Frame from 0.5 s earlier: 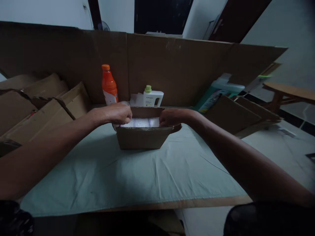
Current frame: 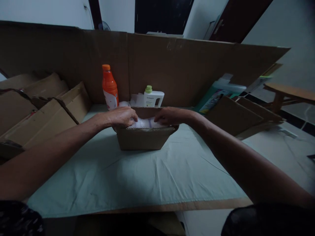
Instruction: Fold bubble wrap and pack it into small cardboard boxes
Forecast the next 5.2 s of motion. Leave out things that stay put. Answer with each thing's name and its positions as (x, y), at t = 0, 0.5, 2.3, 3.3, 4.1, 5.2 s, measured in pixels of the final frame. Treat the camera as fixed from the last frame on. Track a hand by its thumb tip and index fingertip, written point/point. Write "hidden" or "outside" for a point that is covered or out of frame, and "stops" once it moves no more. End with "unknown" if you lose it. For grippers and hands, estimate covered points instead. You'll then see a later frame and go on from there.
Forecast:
small cardboard box of white packs: (144, 132) (144, 132) (87, 107) (85, 103) stops
bubble wrap sheet: (144, 123) (149, 123) (85, 95) stops
left hand: (130, 122)/(136, 123) (134, 122)/(136, 123) (97, 126)/(85, 124) (98, 125)/(91, 120) unknown
right hand: (162, 124)/(155, 125) (172, 120)/(164, 118) (97, 131)/(99, 120) (96, 122)/(98, 120) unknown

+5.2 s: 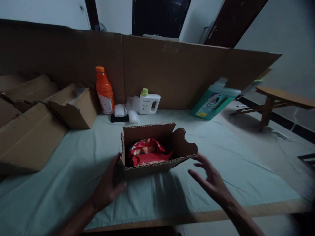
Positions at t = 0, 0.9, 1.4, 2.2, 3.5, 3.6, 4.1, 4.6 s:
small cardboard box of red packets: hidden (158, 130) (126, 131) (125, 129) (131, 120) stops
bubble wrap sheet: (133, 104) (133, 104) (133, 104) (158, 108) (167, 131) (167, 131) (144, 168) (145, 167)
right hand: (191, 168)/(191, 153) (168, 148)/(169, 146) (151, 136)/(148, 137) (158, 115)/(159, 116) (162, 146)/(161, 141) (166, 144)/(164, 144) (143, 169)/(139, 165) (149, 176)/(145, 174)

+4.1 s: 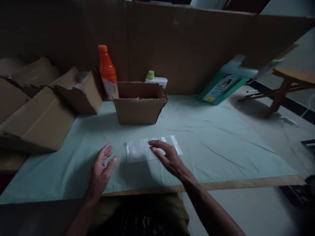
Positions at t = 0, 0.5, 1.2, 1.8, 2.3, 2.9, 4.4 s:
bubble wrap sheet: (153, 149) (152, 150) (152, 162) (145, 161) (144, 154) (142, 156) (138, 170)
left hand: (115, 156)/(111, 146) (126, 156)/(125, 151) (126, 141)/(129, 142) (126, 194)/(141, 176) (136, 166)/(137, 152) (134, 166)/(137, 156) (141, 174)/(140, 166)
right hand: (152, 149)/(148, 146) (156, 156)/(152, 154) (170, 169)/(167, 153) (159, 186)/(152, 180) (153, 182)/(147, 171) (152, 171)/(148, 164) (142, 173)/(143, 164)

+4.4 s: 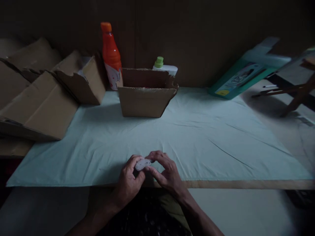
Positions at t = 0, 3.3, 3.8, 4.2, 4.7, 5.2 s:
small cardboard box of red packets: (146, 94) (146, 94) (146, 94) (146, 94) (146, 95) (127, 113)
right hand: (147, 167)/(148, 158) (178, 134)/(175, 133) (179, 134)/(175, 133) (179, 135)/(176, 132) (160, 104)/(162, 96) (144, 120)/(146, 113)

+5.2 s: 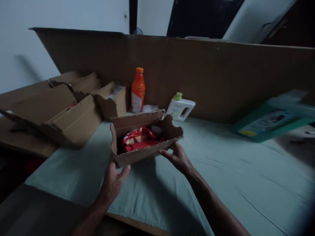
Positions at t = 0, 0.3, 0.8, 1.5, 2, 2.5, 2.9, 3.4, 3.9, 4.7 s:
small cardboard box of red packets: (143, 139) (99, 132) (88, 122) (82, 130) stops
light green tablecloth: (172, 180) (172, 180) (172, 180) (172, 180) (172, 180) (172, 180) (178, 172) (179, 178) (170, 180) (166, 176)
left hand: (127, 163)/(122, 155) (97, 161)/(87, 150) (98, 153)/(84, 144) (99, 160)/(85, 149) (107, 175)/(105, 161) (104, 175)/(105, 164) (112, 176)/(109, 163) (105, 191)/(106, 174) (51, 196)/(62, 188) (49, 197)/(50, 205)
right hand: (157, 149)/(159, 140) (121, 134)/(125, 123) (107, 143)/(109, 130) (99, 187)/(102, 168) (100, 229)/(99, 202) (153, 161)/(154, 148) (151, 170)/(153, 158) (147, 192)/(144, 181) (128, 218)/(129, 217) (127, 217)/(128, 224)

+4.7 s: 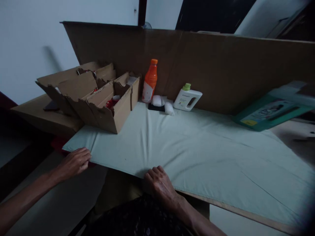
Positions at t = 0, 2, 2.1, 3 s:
right hand: (147, 177)/(148, 182) (197, 186)/(196, 190) (198, 190)/(198, 195) (185, 155)/(183, 147)

